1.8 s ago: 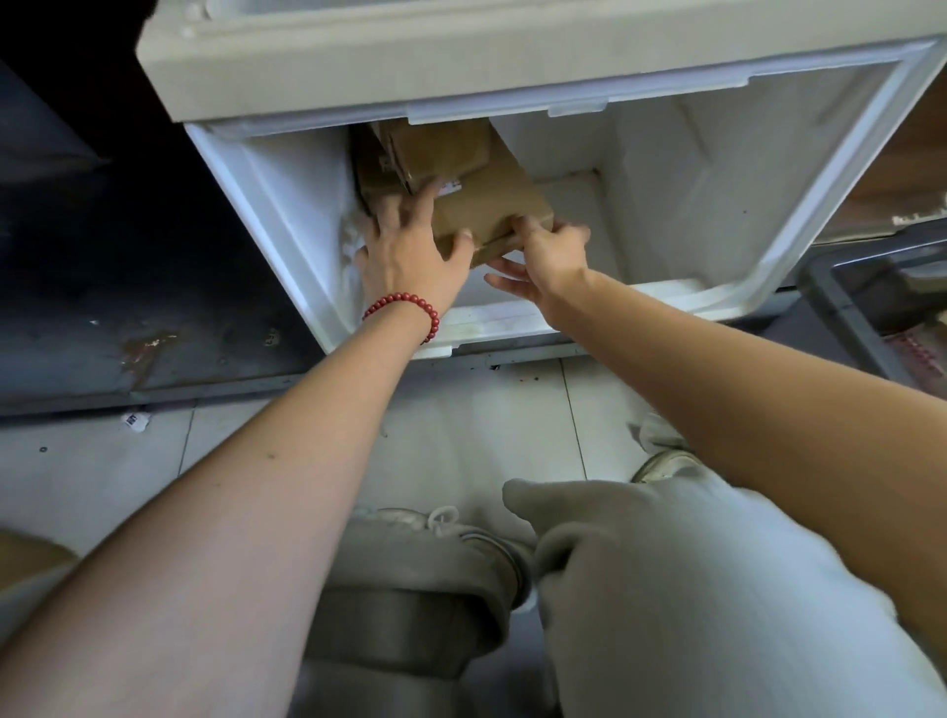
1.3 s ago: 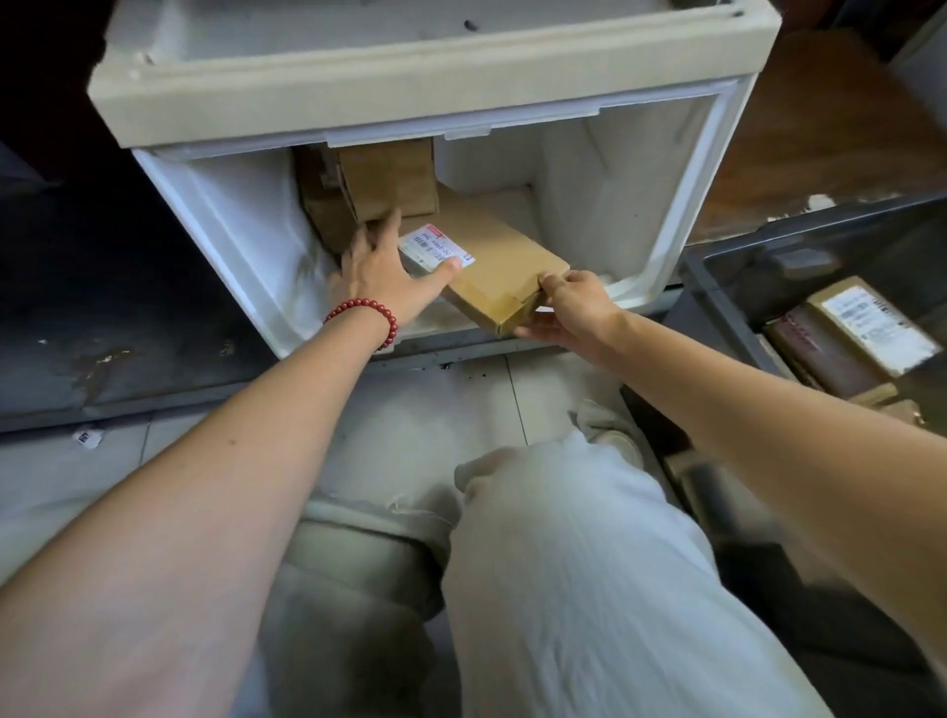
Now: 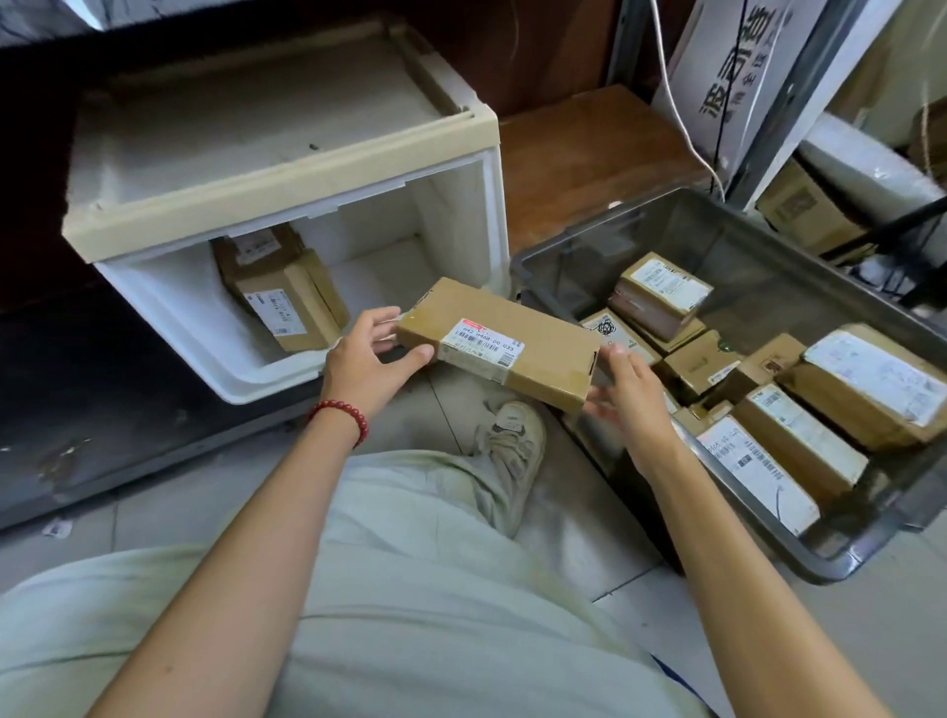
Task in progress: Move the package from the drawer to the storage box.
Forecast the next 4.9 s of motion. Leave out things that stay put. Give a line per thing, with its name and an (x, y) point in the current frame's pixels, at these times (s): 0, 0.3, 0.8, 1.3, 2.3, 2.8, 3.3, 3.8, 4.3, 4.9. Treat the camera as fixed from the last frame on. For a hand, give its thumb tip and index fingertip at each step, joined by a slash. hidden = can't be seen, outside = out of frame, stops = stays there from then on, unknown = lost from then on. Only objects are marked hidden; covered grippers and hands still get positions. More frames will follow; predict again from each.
long flat cardboard box: (499, 343) (499, 342) (472, 354) (526, 324) (666, 329) (603, 346) (622, 376) stops
small cardboard box with white label: (294, 302) (294, 302) (294, 302) (294, 302) (294, 302) (294, 302) (294, 302) (294, 302) (294, 301) (333, 288)
left hand: (429, 348)/(403, 311) (423, 340)/(404, 312) (394, 308)/(371, 304) (415, 286)/(419, 291) (583, 299)/(573, 262) (564, 292)/(552, 260) (468, 325)/(449, 294) (301, 355)/(269, 321) (302, 334)/(245, 306) (329, 289)/(304, 269)
right hand: (617, 345)/(597, 346) (597, 350)/(587, 349) (553, 354)/(564, 325) (573, 349)/(606, 327) (715, 355)/(738, 345) (632, 375)/(646, 372) (608, 330)/(621, 315) (431, 320)/(441, 290) (350, 316)/(354, 283) (346, 297)/(359, 293)

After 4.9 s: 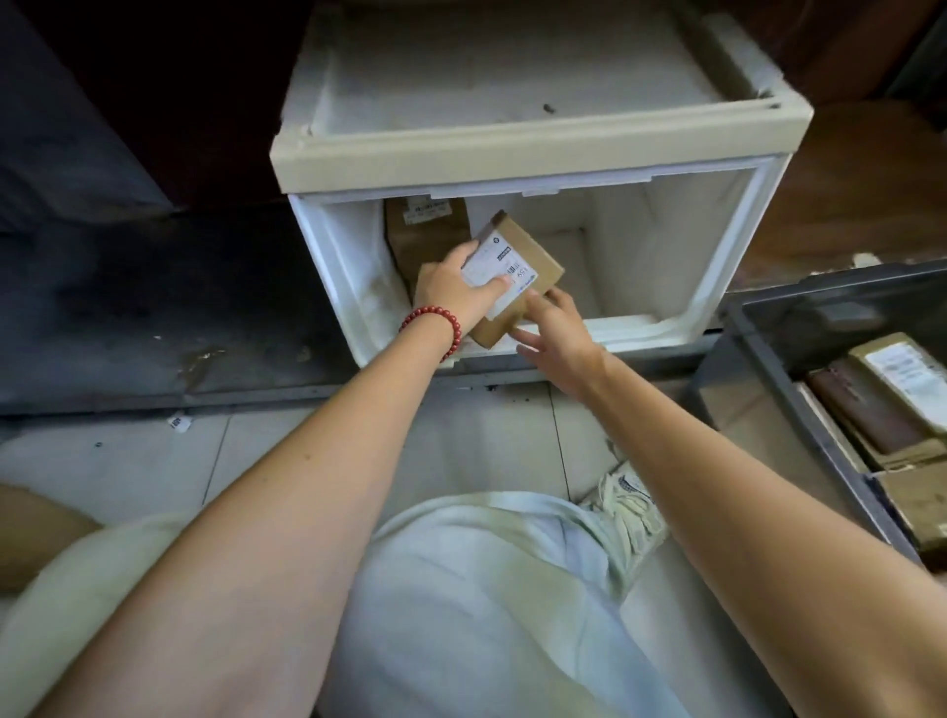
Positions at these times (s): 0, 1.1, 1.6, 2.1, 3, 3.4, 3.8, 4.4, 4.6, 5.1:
small cardboard box with white label: (506, 277) (763, 410) (764, 424) (827, 446) (822, 454) outside outside (892, 425) (871, 395) (860, 401)
left hand: (509, 280)/(482, 247) (747, 408)/(671, 374) (761, 382)/(676, 382) (817, 405)/(737, 385) (810, 416)/(768, 349) outside/(932, 303) (896, 408)/(946, 359) (868, 400)/(877, 378) (832, 420)/(828, 391) (835, 339)/(816, 307)
right hand: (522, 294)/(531, 289) (856, 485)/(842, 441) (859, 508)/(895, 463) (935, 501)/(926, 473) (936, 498)/outside outside outside (896, 462)/outside (865, 431)/(877, 420) outside

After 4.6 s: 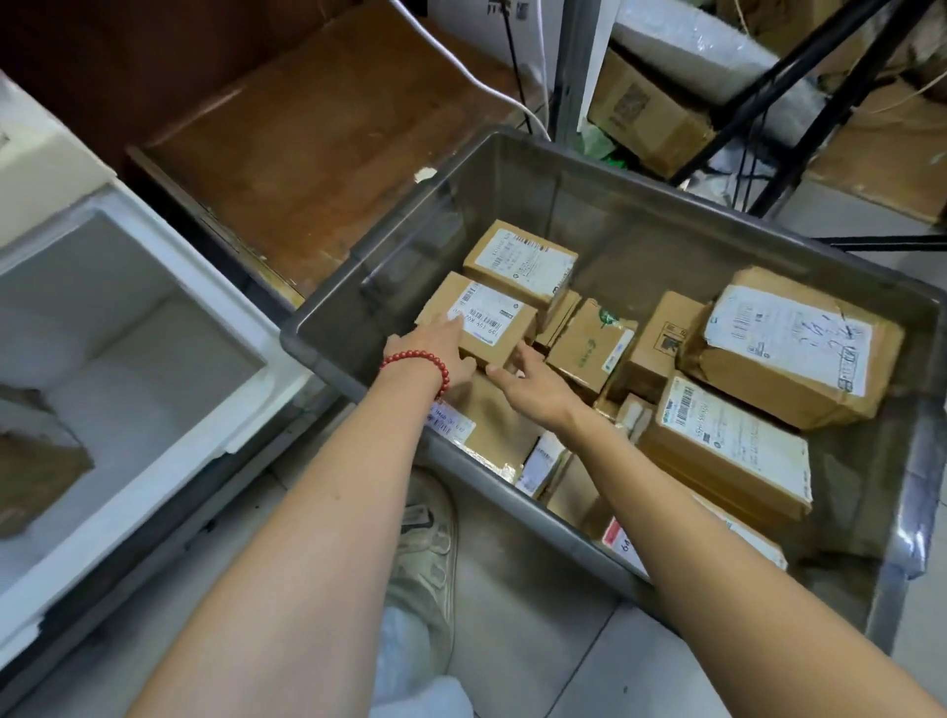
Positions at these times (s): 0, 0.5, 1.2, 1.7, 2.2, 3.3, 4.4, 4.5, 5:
thick cardboard box with large shipping label: (22, 466) (22, 466) (22, 466) (22, 466) outside (98, 483) (415, 413) (425, 410) (406, 364)
left hand: (470, 357)/(460, 325) (349, 343)/(329, 308) outside outside outside outside (128, 554)/(183, 472) (97, 546)/(190, 448) (128, 517)/(128, 481)
right hand: (484, 362)/(497, 333) (471, 340)/(486, 296) outside outside outside (58, 607)/(86, 550) (538, 483)/(560, 398) (538, 484)/(572, 395) (536, 475)/(579, 372)

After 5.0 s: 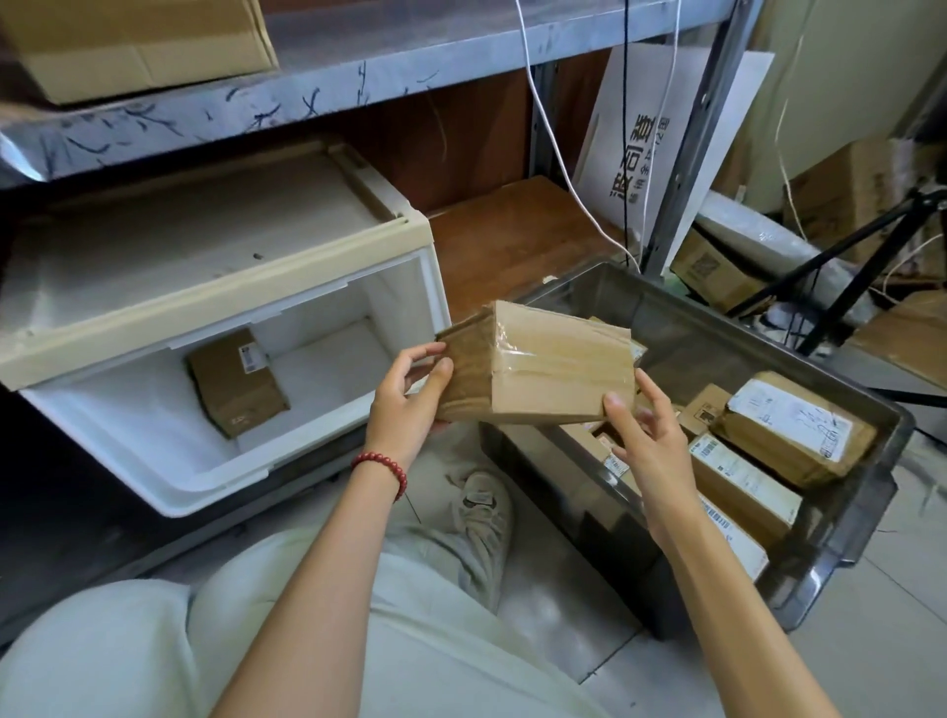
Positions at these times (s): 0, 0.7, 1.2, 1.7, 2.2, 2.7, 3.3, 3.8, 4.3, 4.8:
thick cardboard box with large shipping label: (536, 364) (521, 361) (511, 357) (526, 374) (591, 372) (629, 364) (653, 392) (648, 394) (650, 398) (651, 409)
left hand: (446, 358)/(448, 345) (452, 352)/(431, 333) (417, 337)/(420, 356) (480, 356)/(441, 320) (561, 337)/(536, 329) (605, 337)/(594, 327) (646, 385)/(625, 352) (630, 374)/(619, 352) (629, 383)/(626, 352) (624, 408)/(615, 382)
right hand: (611, 391)/(638, 362) (615, 383)/(622, 374) (594, 398)/(607, 374) (634, 385)/(628, 372) (673, 377)/(662, 373) (658, 376)/(686, 357) (675, 388)/(705, 373) (628, 403)/(682, 373) (634, 409)/(666, 382) (626, 417)/(660, 399)

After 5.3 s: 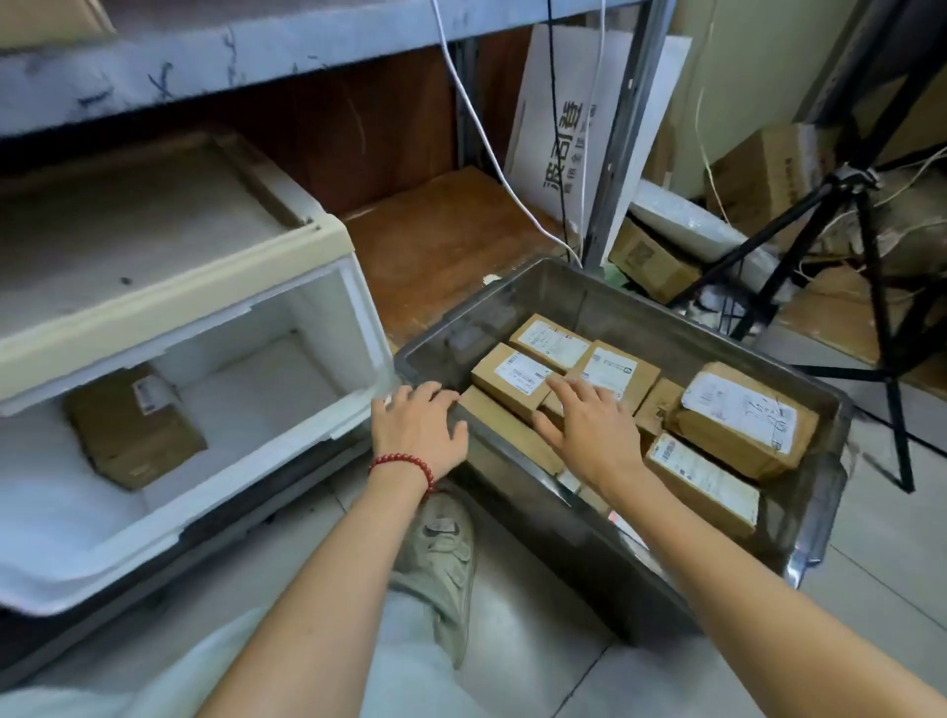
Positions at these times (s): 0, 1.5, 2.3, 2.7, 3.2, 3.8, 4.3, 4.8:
crumpled taped cardboard box with small sticker: (133, 426) (120, 422) (189, 407) (219, 443) (338, 481) (346, 466) (377, 452) (355, 450)
left hand: (466, 410)/(457, 385) (159, 452)/(110, 451) (170, 403)/(129, 425) (195, 427)/(156, 457) (279, 454)/(232, 435) (243, 424)/(240, 429) (282, 428)/(291, 401) (261, 385)/(272, 396)
right hand: (534, 406)/(547, 370) (179, 426)/(187, 397) (198, 396)/(204, 405) (221, 424)/(231, 426) (378, 494)/(386, 458) (399, 486)/(394, 476) (435, 471)/(432, 465) (408, 471)/(429, 461)

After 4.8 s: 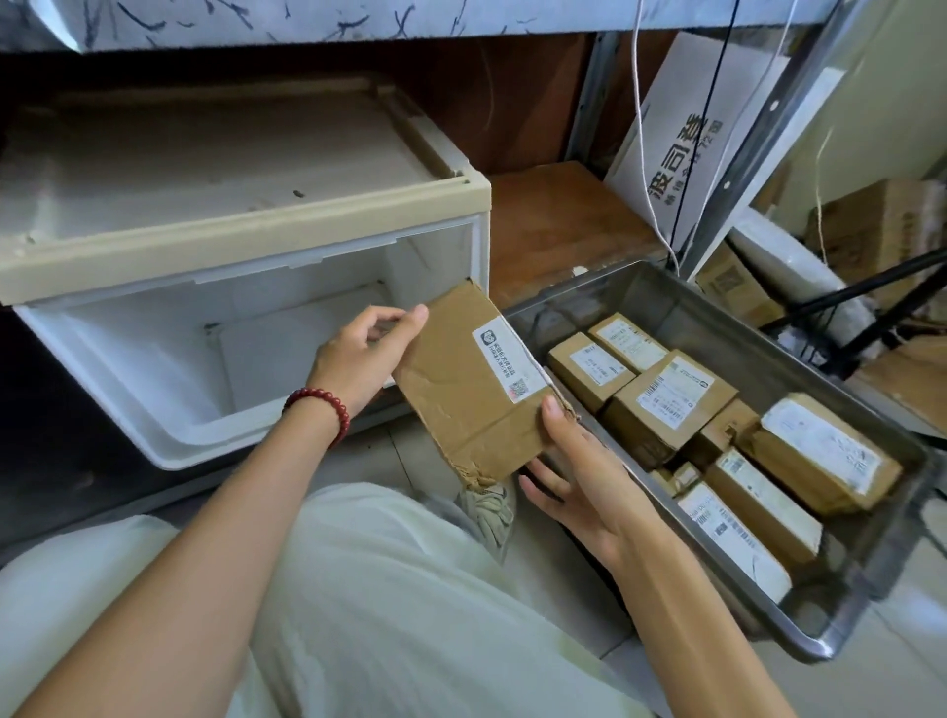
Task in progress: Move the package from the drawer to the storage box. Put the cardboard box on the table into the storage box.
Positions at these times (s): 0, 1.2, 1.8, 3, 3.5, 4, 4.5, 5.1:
crumpled taped cardboard box with small sticker: (476, 383) (485, 383) (517, 379) (654, 376) (599, 383) (589, 380) stops
left hand: (420, 304)/(416, 318) (439, 326)/(410, 307) (462, 364)/(450, 306) (645, 364)/(640, 320) (596, 362)/(582, 338) (532, 359)/(512, 335) (377, 330)/(348, 286) outside
right hand: (539, 406)/(536, 411) (556, 401)/(588, 371) (586, 396)/(608, 353) (696, 412)/(730, 399) (620, 423)/(633, 399) (618, 425)/(640, 391) (515, 354)/(528, 301) outside

